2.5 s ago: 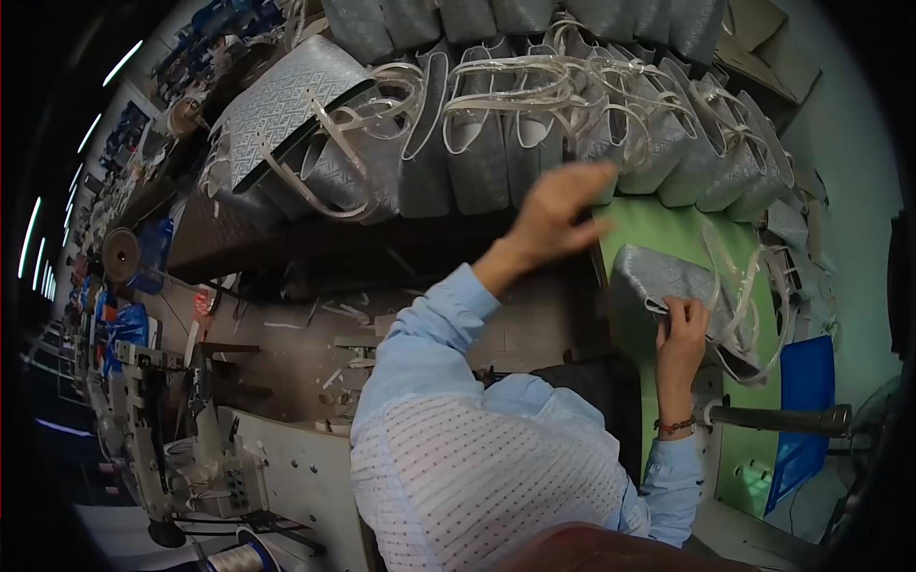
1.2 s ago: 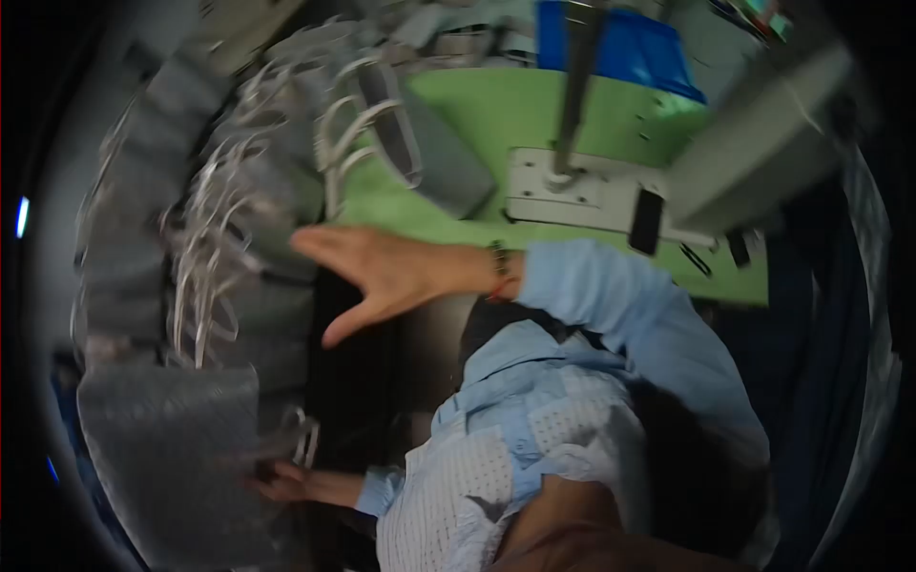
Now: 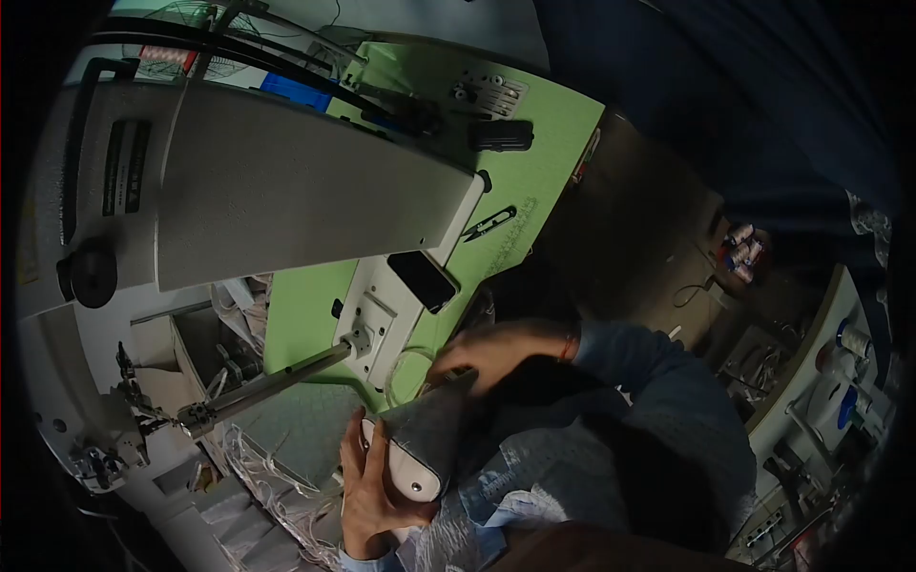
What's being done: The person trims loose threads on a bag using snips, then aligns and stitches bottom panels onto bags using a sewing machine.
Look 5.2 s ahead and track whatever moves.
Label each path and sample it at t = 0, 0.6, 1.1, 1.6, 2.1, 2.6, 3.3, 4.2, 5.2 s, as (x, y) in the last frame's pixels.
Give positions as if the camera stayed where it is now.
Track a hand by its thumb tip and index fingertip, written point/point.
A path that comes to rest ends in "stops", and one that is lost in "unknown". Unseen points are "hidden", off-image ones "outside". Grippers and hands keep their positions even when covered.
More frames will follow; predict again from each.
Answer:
silver patterned handbag with cream base: (415, 446) (363, 429) (349, 464) (381, 481) (380, 481) (384, 482) (382, 482) (386, 483) (391, 488)
black thread snips: (490, 223) (479, 228) (498, 278) (402, 432) (408, 433) (407, 435) (408, 445) (411, 446) (384, 425)
left hand: (445, 508)/(378, 421) (408, 484)/(339, 419) (431, 488)/(352, 431) (430, 500)/(398, 469) (427, 502)/(380, 471) (430, 502)/(381, 472) (429, 500)/(379, 469) (430, 501)/(380, 471) (434, 510)/(386, 479)
right hand: (469, 398)/(428, 380) (485, 218)/(485, 208) (494, 278)/(478, 257) (399, 458)/(386, 440) (397, 457)/(388, 445) (398, 459)/(388, 447) (397, 465)/(386, 453) (399, 462)/(388, 455) (393, 456)/(380, 448)

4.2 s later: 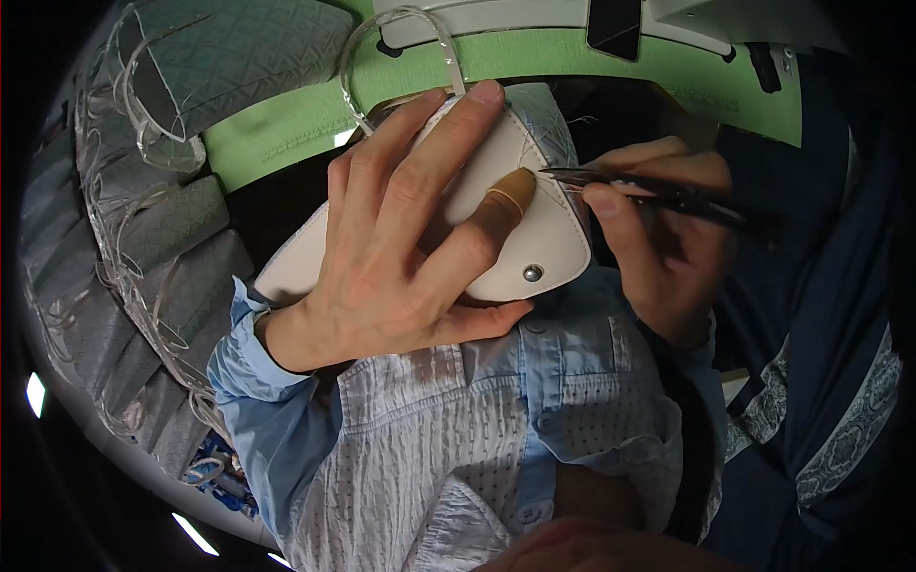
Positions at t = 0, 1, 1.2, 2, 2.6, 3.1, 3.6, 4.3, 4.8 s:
black thread snips: (658, 196) (627, 114) (624, 113) (629, 119) (655, 166) (668, 166) (649, 152) (736, 198) (663, 191)
left hand: (515, 299)/(506, 176) (507, 319)/(499, 206) (507, 318)/(499, 206) (505, 317)/(496, 206) (508, 317)/(495, 207) (502, 316)/(491, 204) (504, 315)/(488, 208) (512, 312)/(517, 189) (503, 319)/(502, 198)
right hand: (590, 196)/(611, 171) (596, 177)/(590, 139) (597, 175)/(593, 140) (596, 185)/(593, 148) (594, 202)/(600, 176) (601, 198)/(612, 165) (591, 198)/(598, 162) (692, 224)/(725, 149) (657, 204)/(641, 131)

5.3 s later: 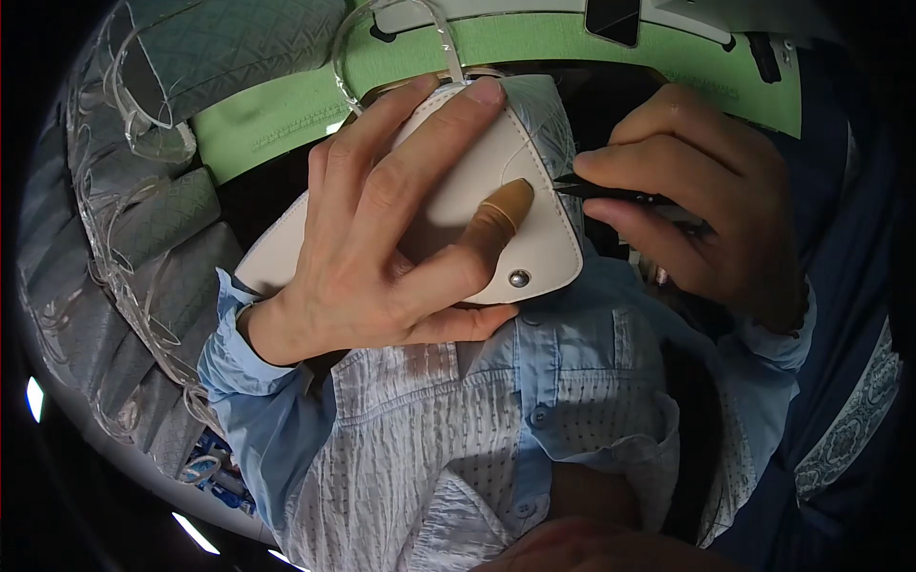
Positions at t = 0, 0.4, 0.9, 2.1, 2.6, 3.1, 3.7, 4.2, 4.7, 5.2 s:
black thread snips: (637, 200) (629, 190) (631, 193) (623, 186) (629, 186) (635, 184) (687, 117) (684, 194) (659, 157) (663, 175)
right hand: (601, 214)/(597, 170) (602, 208)/(595, 168) (599, 201)/(597, 174) (590, 217)/(585, 177) (591, 212)/(584, 176) (597, 208)/(591, 173) (657, 134)/(632, 85) (669, 213)/(641, 161) (615, 187)/(630, 151) (609, 194)/(633, 160)

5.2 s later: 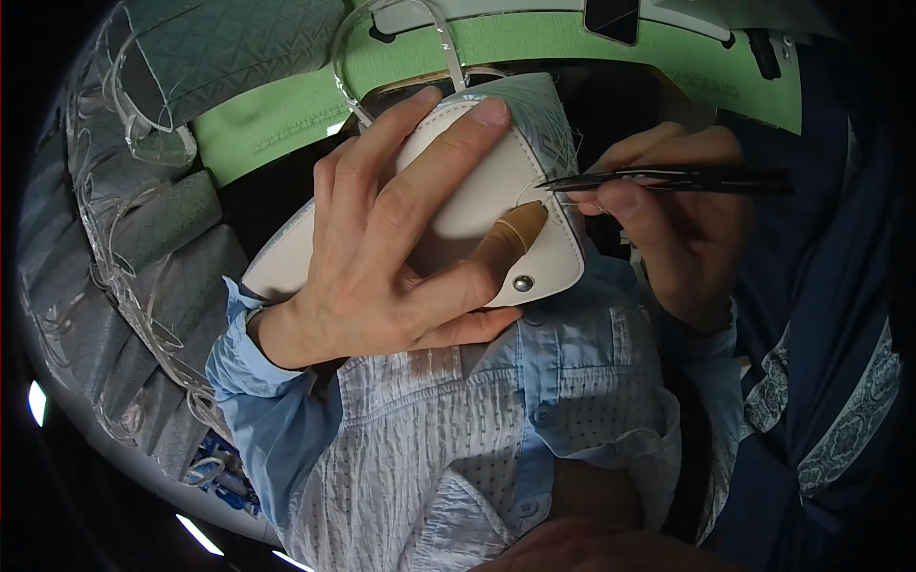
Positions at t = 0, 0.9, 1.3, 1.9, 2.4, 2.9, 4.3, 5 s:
silver patterned handbag with cream base: (448, 209) (445, 210) (447, 215) (299, 272) hidden hidden hidden hidden
silver patterned handbag with cream base: (230, 47) (230, 47) (230, 47) (230, 47) (230, 47) (230, 47) (86, 96) (89, 173)
black thread snips: (666, 180) (668, 204) (660, 255) (729, 91) (683, 48) (701, 22) stops
black smartphone: (611, 19) (611, 19) (611, 19) (611, 19) (611, 19) outside outside outside
left hand: (512, 309)/(506, 219) (509, 309)/(505, 214) (512, 311)/(506, 216) (366, 351)/(282, 220) unknown
right hand: (613, 199)/(636, 165) (609, 208)/(633, 171) (596, 242)/(623, 216) (722, 85)/(725, 73) (675, 39)/(687, 29) outside unknown

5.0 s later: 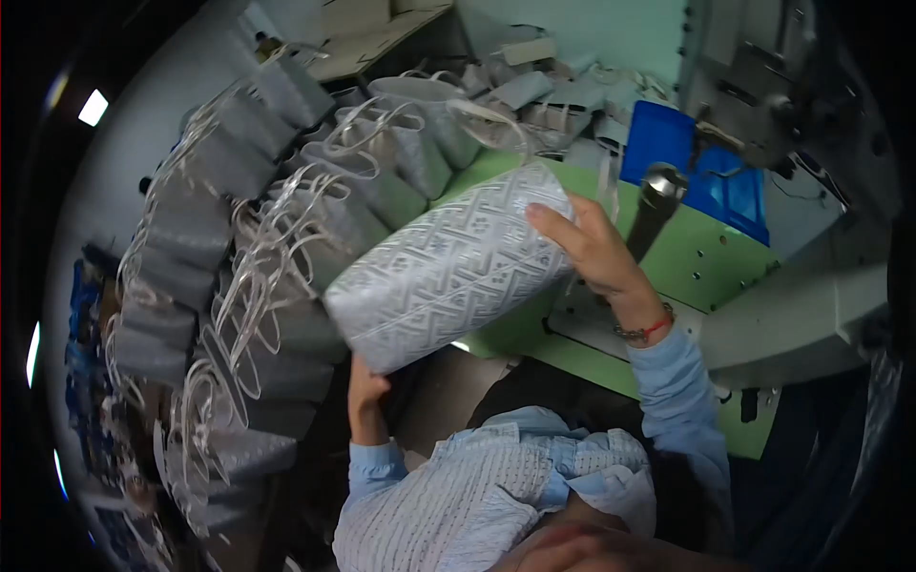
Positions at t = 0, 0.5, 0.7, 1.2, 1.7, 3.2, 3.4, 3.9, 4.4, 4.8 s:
silver patterned handbag with cream base: (451, 269) (497, 241) (578, 224) (557, 225) (552, 200) (551, 192) stops
left hand: (382, 377)/(377, 332) (414, 243)/(345, 99) (577, 280)/(612, 139) (605, 246)/(660, 152) (587, 235)/(656, 152) (587, 208)/(673, 147) (584, 203)/(671, 148) (586, 204)/(669, 148) (586, 195)/(666, 143) (589, 191)/(661, 140)
right hand: (527, 219)/(511, 205) (702, 216)/(671, 199) (709, 215)/(690, 205) (667, 255)/(666, 249) (678, 210)/(682, 202) (701, 173)/(695, 163) (688, 194)/(689, 166) (661, 226)/(682, 174) (659, 219)/(675, 175) (660, 207)/(674, 171)

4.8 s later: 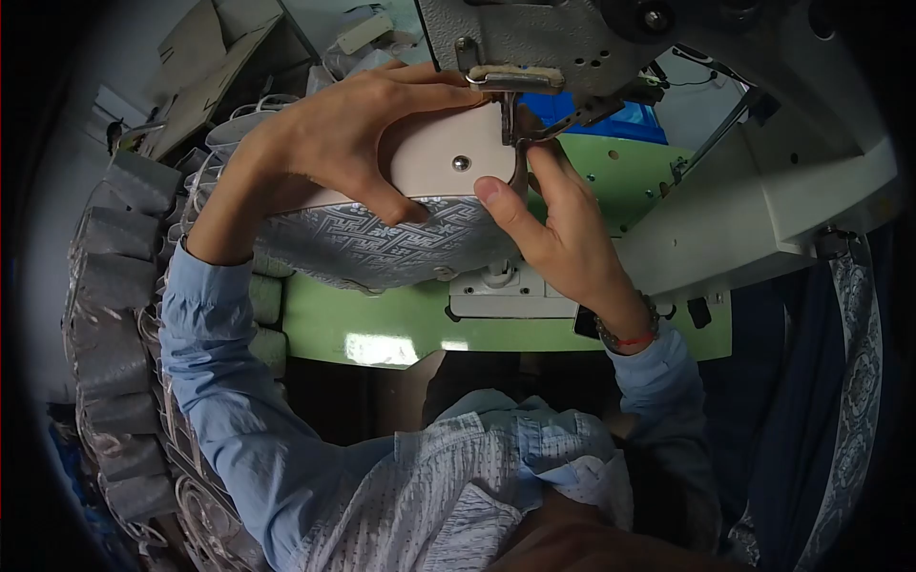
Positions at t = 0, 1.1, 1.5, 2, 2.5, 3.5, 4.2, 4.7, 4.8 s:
silver patterned handbag with cream base: (389, 193) (387, 200) (384, 202) (386, 206) (391, 203) (391, 225) (407, 274) (426, 311) (432, 317)
left hand: (393, 204)/(471, 97) (393, 196)/(476, 92) (396, 197)/(476, 90) (383, 187)/(474, 86) (398, 200)/(469, 93) (427, 213)/(458, 87) (435, 249)/(419, 100) (449, 251)/(402, 118) (448, 246)/(397, 122)
right hand: (481, 193)/(498, 130) (456, 166)/(488, 113) (446, 169)/(480, 115) (444, 167)/(479, 135) (443, 170)/(475, 120) (453, 162)/(471, 127) (463, 167)/(457, 122) (474, 181)/(468, 129) (484, 188)/(478, 129)

